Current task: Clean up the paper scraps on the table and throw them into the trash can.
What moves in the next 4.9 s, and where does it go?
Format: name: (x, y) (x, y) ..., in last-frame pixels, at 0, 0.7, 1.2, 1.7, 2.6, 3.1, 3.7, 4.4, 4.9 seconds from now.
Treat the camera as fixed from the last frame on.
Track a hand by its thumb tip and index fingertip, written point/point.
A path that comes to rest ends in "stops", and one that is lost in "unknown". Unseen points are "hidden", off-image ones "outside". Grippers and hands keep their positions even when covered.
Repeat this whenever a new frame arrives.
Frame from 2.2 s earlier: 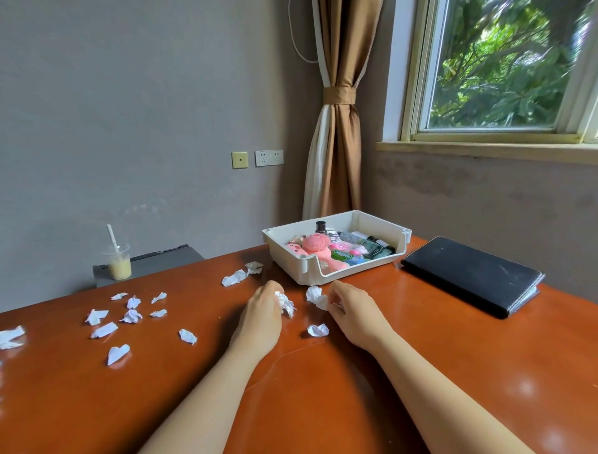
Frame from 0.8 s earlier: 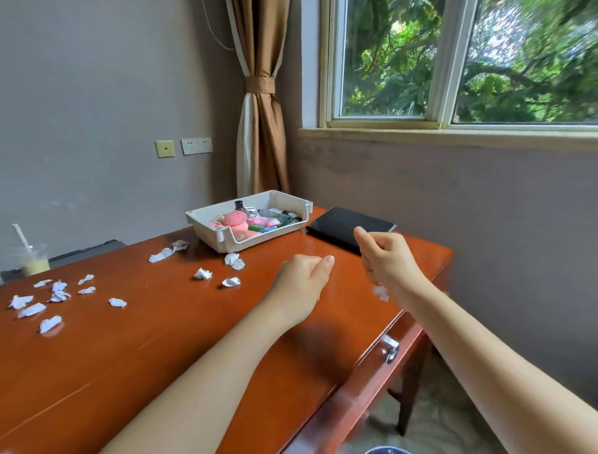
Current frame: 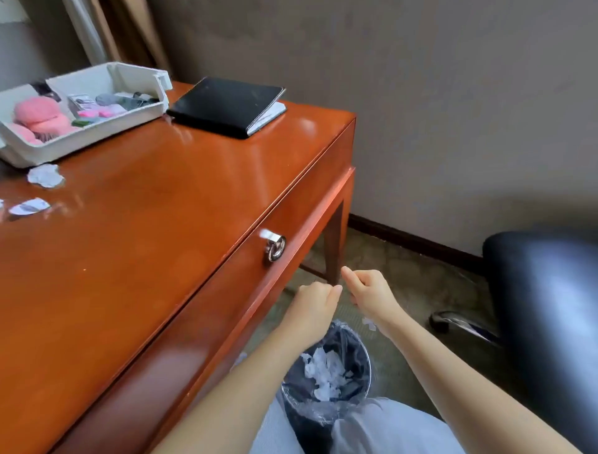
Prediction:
bunch of crumpled white paper scraps: (45, 176) (45, 176) (45, 176) (45, 176) (45, 176) (45, 176) outside outside outside
left hand: (339, 280)/(328, 309) (326, 339)/(324, 328) (335, 327)/(330, 306) (359, 259)/(355, 237) outside outside outside outside outside
right hand: (342, 266)/(360, 290) (335, 330)/(333, 339) (355, 307)/(355, 314) (356, 234)/(348, 231) (51, 248)/(60, 212) outside/(9, 176) outside outside outside

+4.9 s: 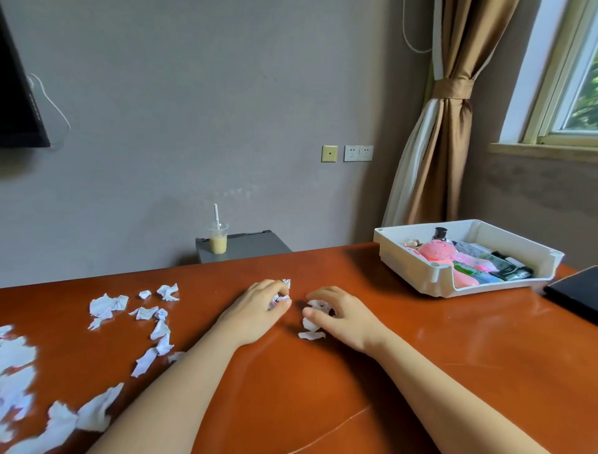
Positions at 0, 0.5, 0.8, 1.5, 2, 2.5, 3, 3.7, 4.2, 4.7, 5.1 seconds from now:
bunch of crumpled white paper scraps: (315, 317) (326, 315) (328, 305) hidden hidden hidden hidden hidden hidden hidden hidden
left hand: (285, 297)/(288, 288) (270, 295)/(282, 297) (290, 289)/(285, 265) (284, 275)/(278, 292) (282, 261)/(271, 289) (282, 258)/(274, 288) (370, 250)/(359, 281) outside outside outside outside
right hand: (303, 308)/(303, 298) (320, 309)/(314, 312) (325, 300)/(319, 300) (325, 293)/(319, 296) (319, 291)/(325, 297) (321, 285)/(329, 298) (396, 274)/(414, 311) outside outside outside outside

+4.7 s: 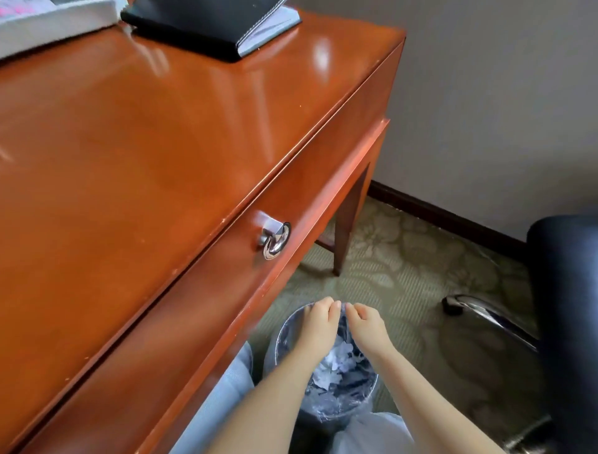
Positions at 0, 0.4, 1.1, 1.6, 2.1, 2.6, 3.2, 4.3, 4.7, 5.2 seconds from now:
left hand: (335, 300)/(329, 321) (332, 320)/(327, 308) (363, 303)/(355, 275) unknown
right hand: (348, 304)/(357, 323) (348, 325)/(343, 318) (370, 281)/(358, 281) (228, 228)/(208, 236) unknown

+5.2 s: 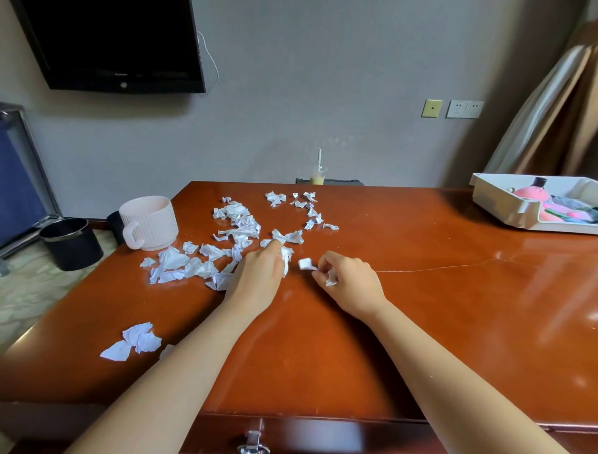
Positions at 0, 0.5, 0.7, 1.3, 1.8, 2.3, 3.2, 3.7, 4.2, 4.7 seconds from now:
bunch of torn white paper scraps: (285, 259) (286, 281) (278, 277) (303, 279) (328, 280) hidden hidden hidden hidden hidden
bunch of torn white paper scraps: (318, 271) (310, 280) (302, 278) (320, 273) (390, 264) hidden hidden hidden hidden hidden
left hand: (274, 246)/(277, 235) (293, 279)/(295, 266) (279, 269)/(281, 271) (300, 269)/(297, 277) (335, 250)/(332, 275) outside/(568, 342) outside outside outside outside
right hand: (314, 267)/(322, 269) (300, 286)/(298, 257) (291, 280)/(290, 271) (305, 268)/(312, 274) (376, 256)/(379, 269) outside outside outside outside outside

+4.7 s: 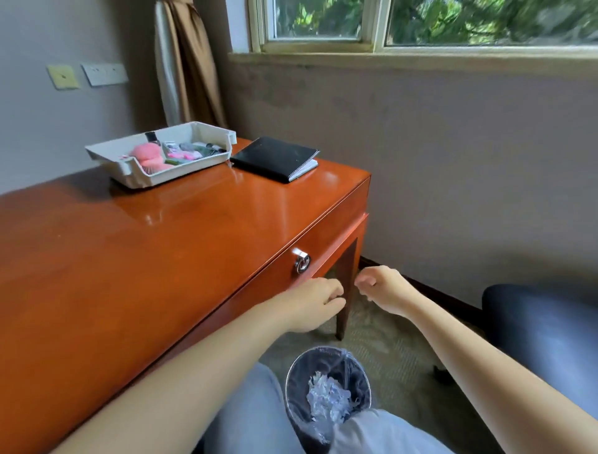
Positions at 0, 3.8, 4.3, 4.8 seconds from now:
right hand: (362, 283)/(353, 289) outside outside outside

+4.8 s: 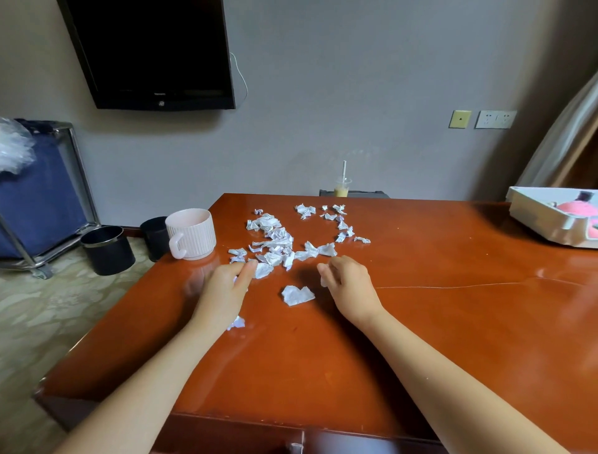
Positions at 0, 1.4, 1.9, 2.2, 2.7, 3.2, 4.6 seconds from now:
bunch of large white paper scraps: (235, 322) hidden hidden outside hidden hidden hidden
left hand: (254, 255)/(241, 284) outside outside outside outside outside (316, 313)/(301, 267)
right hand: (320, 263)/(324, 282) outside outside outside outside outside (362, 317)/(357, 287)

